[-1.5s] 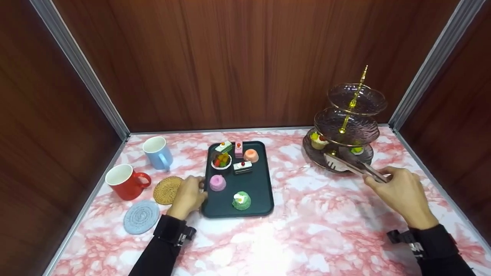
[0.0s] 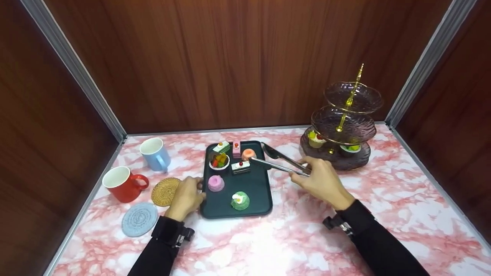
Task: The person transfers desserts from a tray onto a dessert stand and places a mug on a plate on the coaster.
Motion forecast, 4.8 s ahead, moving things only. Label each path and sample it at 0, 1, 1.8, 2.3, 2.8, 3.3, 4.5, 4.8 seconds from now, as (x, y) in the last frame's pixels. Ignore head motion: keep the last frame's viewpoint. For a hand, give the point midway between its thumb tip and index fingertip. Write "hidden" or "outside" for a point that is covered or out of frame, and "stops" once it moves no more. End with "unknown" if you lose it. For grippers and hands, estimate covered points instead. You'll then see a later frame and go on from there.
metal tongs: (282, 163) (250, 161) (237, 161) (236, 163) (234, 164) (236, 164) (244, 161) (248, 160)
fruit tart in white cup: (219, 162) (219, 162) (219, 162) (219, 162) (220, 160) (220, 159) (223, 153) (228, 151)
right hand: (298, 167) (266, 164) (253, 163) (252, 163) (249, 168) (250, 167) (258, 163) (262, 163)

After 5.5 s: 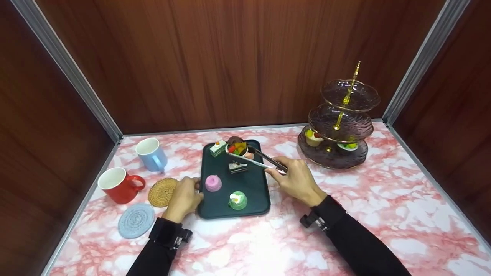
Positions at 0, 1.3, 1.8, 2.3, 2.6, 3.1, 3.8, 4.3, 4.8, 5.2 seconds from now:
metal tongs: (259, 159) (283, 156) (295, 156) (305, 158) (312, 159) (323, 160) (337, 161) (343, 163) stops
fruit tart in white cup: (237, 149) (262, 143) (275, 145) (285, 145) (292, 145) (304, 145) (318, 145) (325, 148) stops
right hand: (272, 163) (298, 160) (309, 162) (320, 163) (327, 164) (338, 164) (352, 165) (358, 167) stops

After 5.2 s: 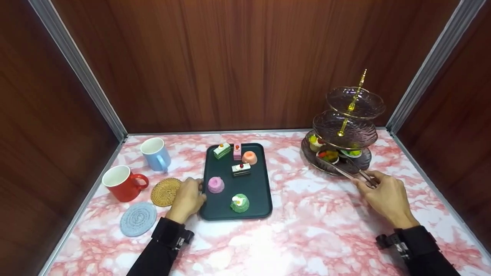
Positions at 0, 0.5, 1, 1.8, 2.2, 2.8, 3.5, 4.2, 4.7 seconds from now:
metal tongs: (348, 169) (349, 169) (352, 171) (352, 171) (347, 170) (337, 174) (317, 182) (297, 189) (284, 195)
right hand: (362, 174) (363, 174) (367, 177) (367, 178) (363, 178) (351, 181) (332, 189) (312, 194) (299, 199)

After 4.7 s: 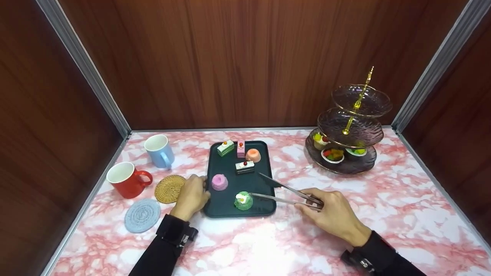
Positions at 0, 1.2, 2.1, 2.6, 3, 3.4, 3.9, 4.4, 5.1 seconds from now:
metal tongs: (288, 193) (272, 201) (274, 199) (278, 194) (283, 186) (293, 173) (303, 165) (323, 150) (340, 135)
round green cake with cream topping: (243, 201) (243, 201) (244, 198) (247, 192) (252, 181) (262, 166) (272, 155) (295, 136) (319, 120)
right hand: (303, 197) (289, 205) (291, 203) (294, 198) (300, 191) (310, 179) (318, 171) (336, 157) (354, 143)

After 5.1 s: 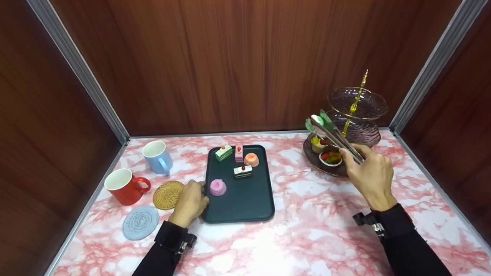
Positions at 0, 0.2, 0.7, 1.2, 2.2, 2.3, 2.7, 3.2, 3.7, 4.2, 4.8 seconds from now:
metal tongs: (337, 138) (341, 137) (343, 138) (342, 137) (335, 136) (333, 137) (325, 138) (310, 148) (299, 157) (291, 161) (281, 162)
round green cake with cream topping: (315, 123) (322, 122) (330, 122) stops
right hand: (351, 146) (355, 144) (358, 142) (358, 142) (350, 143) (348, 143) (341, 146) (323, 155) (312, 163) (305, 167) (294, 167)

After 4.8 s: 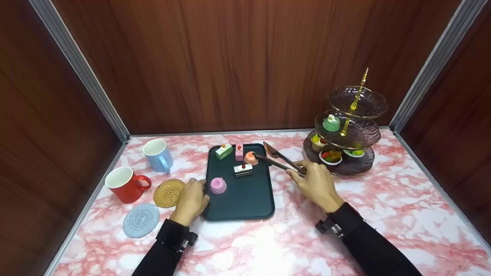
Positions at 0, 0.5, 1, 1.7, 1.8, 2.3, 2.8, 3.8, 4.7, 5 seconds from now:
metal tongs: (282, 160) (273, 162) (272, 163) (272, 163) (272, 163) (275, 161) (280, 160) (305, 157) (345, 150) (356, 149)
round orange cake: (251, 158) (251, 158) (251, 158) (252, 157) (252, 157) (253, 154) (255, 151) (278, 142) (315, 128) (326, 127)
right hand: (294, 165) (286, 166) (284, 167) (285, 168) (285, 168) (287, 166) (292, 165) (319, 163) (359, 158) (369, 158)

